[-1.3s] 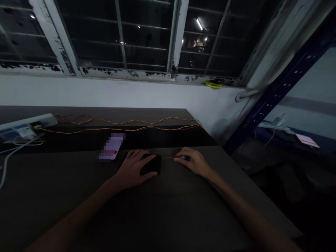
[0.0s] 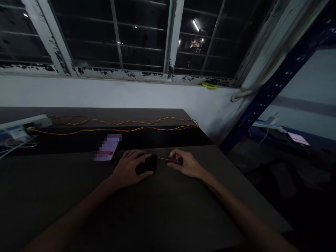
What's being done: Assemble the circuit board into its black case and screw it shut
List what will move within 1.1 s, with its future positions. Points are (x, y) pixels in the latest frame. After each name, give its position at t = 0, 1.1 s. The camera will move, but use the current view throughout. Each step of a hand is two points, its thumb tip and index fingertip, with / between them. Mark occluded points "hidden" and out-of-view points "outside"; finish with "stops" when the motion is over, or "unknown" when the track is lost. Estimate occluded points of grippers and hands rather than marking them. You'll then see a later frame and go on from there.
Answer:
right hand: (169, 163)/(170, 160) (170, 163)/(173, 167)

